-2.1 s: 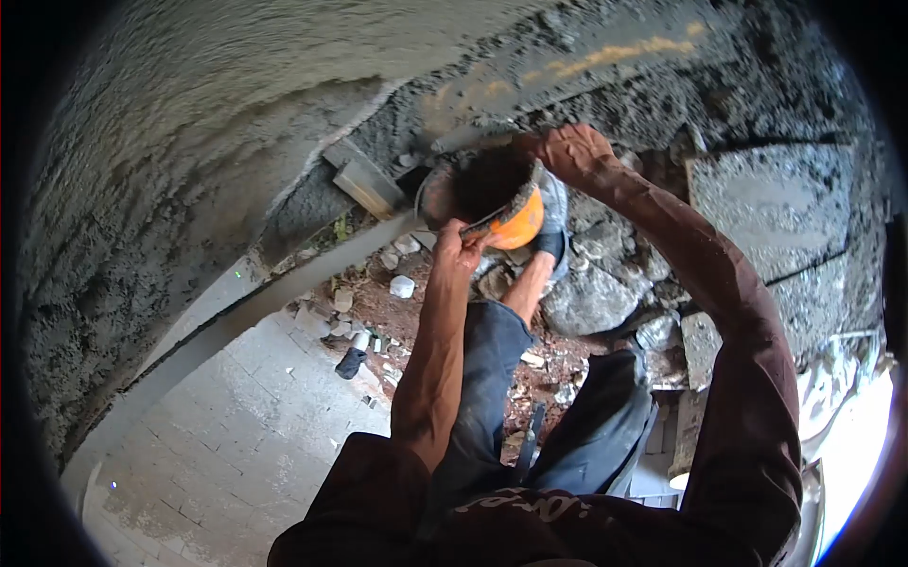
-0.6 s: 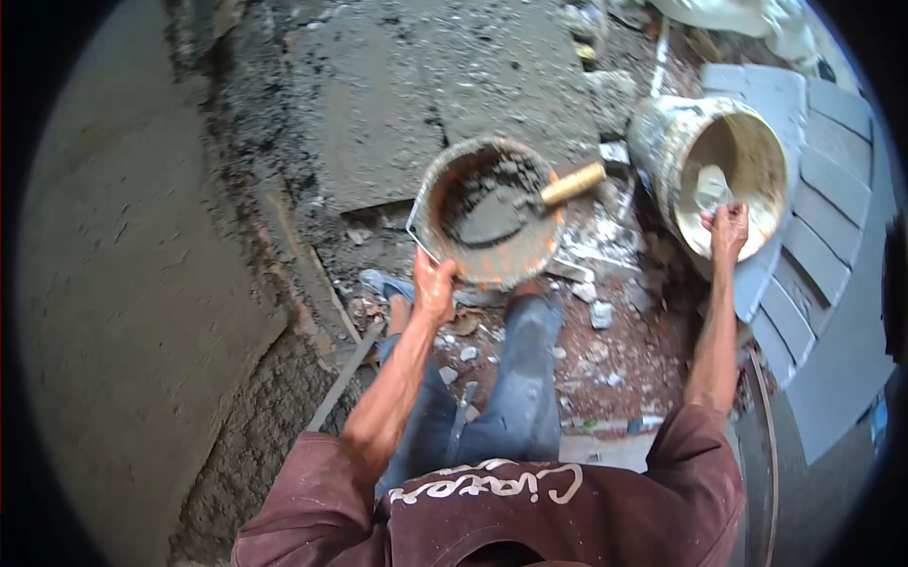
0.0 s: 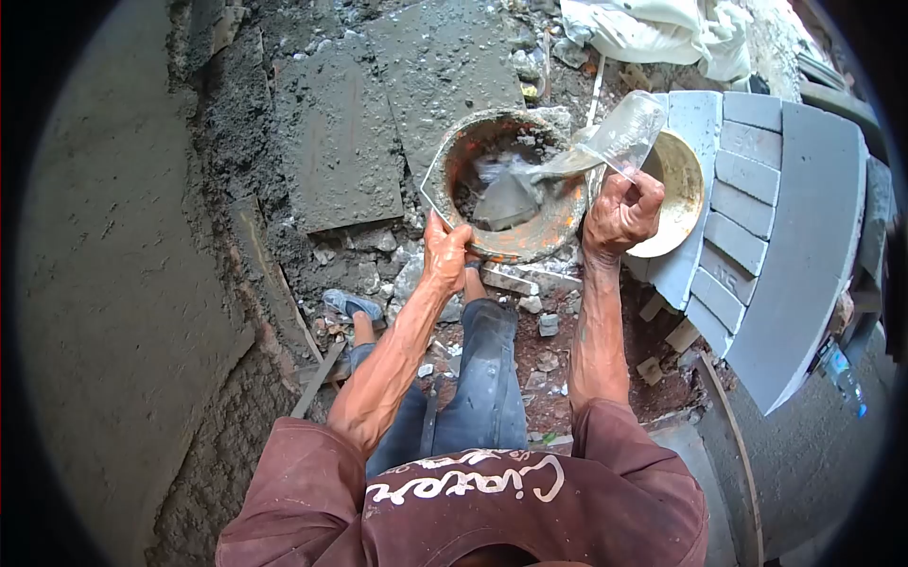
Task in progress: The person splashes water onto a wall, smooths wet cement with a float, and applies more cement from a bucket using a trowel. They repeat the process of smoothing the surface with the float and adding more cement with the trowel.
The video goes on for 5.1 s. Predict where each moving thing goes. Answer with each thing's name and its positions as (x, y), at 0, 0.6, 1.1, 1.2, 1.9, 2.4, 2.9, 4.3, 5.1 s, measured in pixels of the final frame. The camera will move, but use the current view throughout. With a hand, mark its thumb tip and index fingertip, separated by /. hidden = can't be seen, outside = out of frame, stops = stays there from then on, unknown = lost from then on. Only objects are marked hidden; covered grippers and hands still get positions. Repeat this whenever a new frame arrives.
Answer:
orange cement bucket: (508, 184) (497, 192) (408, 239) (374, 254) (249, 354) (205, 394) (240, 434) (186, 451) (199, 468)
wooden-handled trowel: (522, 191) (522, 191) (410, 271) (371, 283) (231, 367) (211, 385) (256, 426) (197, 441) (217, 465)
clear plastic cup: (627, 132) (661, 188) (595, 228) (595, 228) hidden hidden hidden hidden hidden
left hand: (470, 226)/(460, 201) (458, 234)/(449, 202) (371, 282)/(362, 248) (345, 299)/(336, 269) (250, 383)/(241, 367) (217, 421)/(209, 404) (266, 462)/(252, 452) (204, 468)/(195, 457) (217, 485)/(213, 481)
right hand: (624, 171)/(628, 173) (675, 188)/(687, 189) (448, 279)/(460, 259) (413, 284)/(429, 267) (231, 346)/(242, 340) (203, 371)/(213, 366) (258, 419)/(263, 408) (202, 447)/(209, 440) (212, 464)/(214, 452)

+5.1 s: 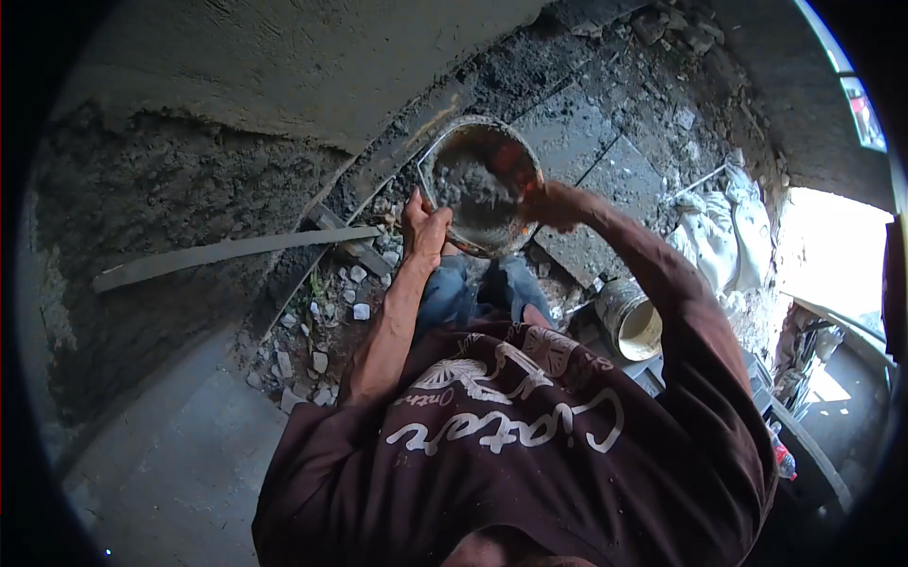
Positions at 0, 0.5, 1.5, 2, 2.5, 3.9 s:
orange cement bucket: (481, 186) (487, 187) (433, 118) (470, 104) (408, 129) (543, 98)
wooden-handled trowel: (497, 207) (502, 194) (453, 146) (531, 102) (846, 246) (633, 110)
left hand: (444, 208)/(435, 200) (450, 204)/(439, 195) (389, 139)/(392, 120) (422, 130)/(412, 113) (365, 159)/(358, 133) (495, 117)/(492, 95)
right hand: (526, 207)/(533, 206) (539, 204)/(542, 205) (483, 173)/(488, 188) (559, 153)/(547, 158) (809, 179)/(809, 180) (646, 164)/(634, 167)

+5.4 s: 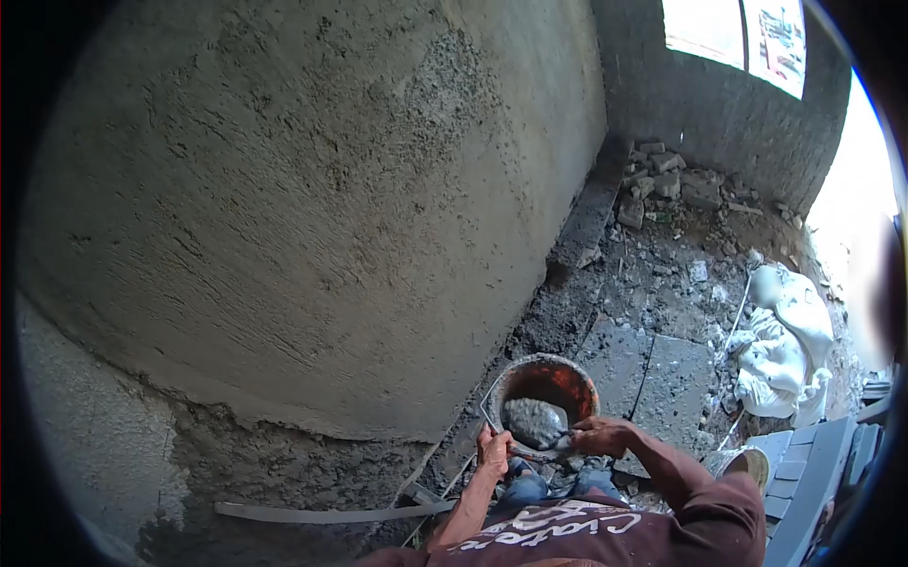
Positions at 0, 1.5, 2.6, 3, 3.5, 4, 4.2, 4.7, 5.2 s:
orange cement bucket: (543, 405) (505, 425) (465, 403) (451, 427) (533, 426) (524, 398) (486, 400) (447, 414) (538, 412)
wooden-handled trowel: (548, 428) (526, 418) (796, 235) (378, 317) (538, 445) (640, 314) (788, 256) (362, 83) (541, 426)
left hand: (509, 432)/(501, 423) (477, 449)/(468, 432) (431, 425)/(423, 411) (425, 453)/(414, 438) (502, 453)/(495, 442) (490, 425)/(483, 411) (453, 422)/(445, 408) (420, 437)/(411, 423) (509, 439)/(501, 431)
right hand: (572, 438)/(577, 443) (540, 428)/(544, 427) (699, 200)/(712, 208) (383, 368)/(389, 358) (563, 454)/(557, 450) (655, 376)/(646, 375) (746, 274)/(747, 271) (348, 163)/(357, 156) (570, 438)/(585, 436)

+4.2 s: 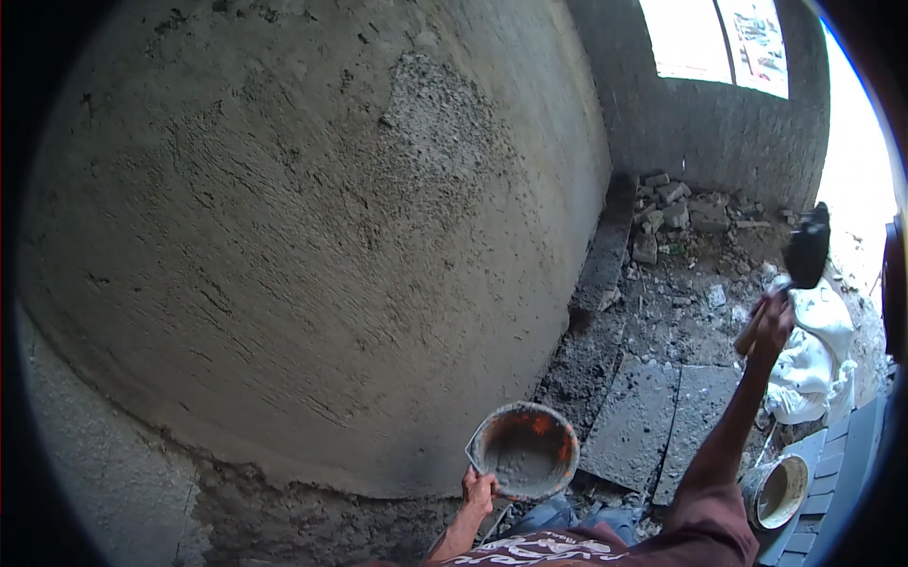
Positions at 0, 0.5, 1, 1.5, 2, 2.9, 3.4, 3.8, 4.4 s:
orange cement bucket: (525, 451) (484, 467) (579, 457) (561, 428) (490, 459) (625, 438) (628, 430) stops
wooden-handled trowel: (803, 261) (382, 139) (581, 470) (641, 355) (739, 184) (632, 441) stops
left hand: (495, 475)/(486, 462) (461, 493)/(451, 479) (554, 486)/(546, 479) (535, 462)/(524, 444) (460, 482)/(451, 465) (608, 436)/(603, 430) (509, 545)/(509, 549) outside outside
right hand: (770, 287)/(770, 285) (385, 220)/(394, 213) (616, 477)/(631, 473) (678, 398)/(669, 400) (685, 209)/(673, 203) (659, 506)/(665, 504) (639, 507)/(644, 509) (639, 485)/(647, 486) (616, 484)/(614, 475)

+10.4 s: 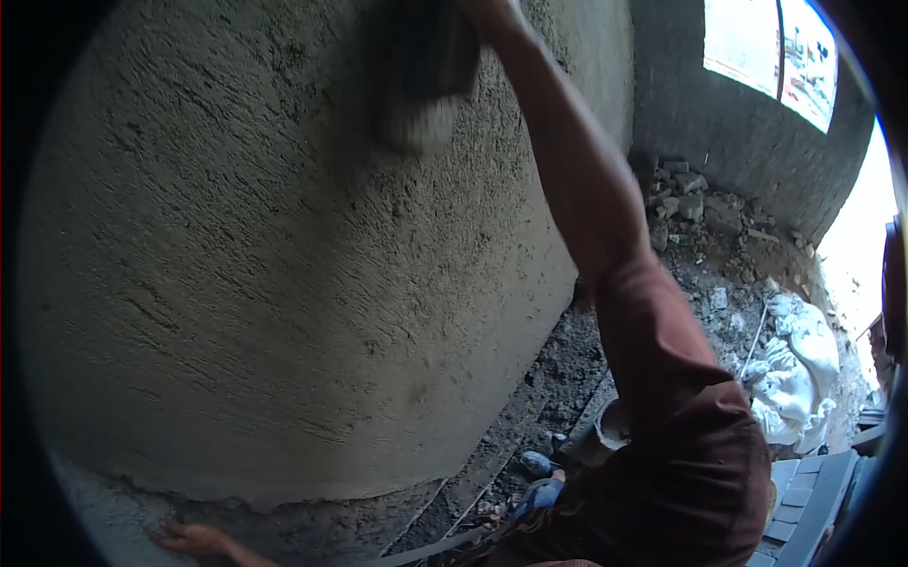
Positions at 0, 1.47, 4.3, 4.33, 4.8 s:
long plastering float: (433, 57) hidden hidden hidden (576, 360)

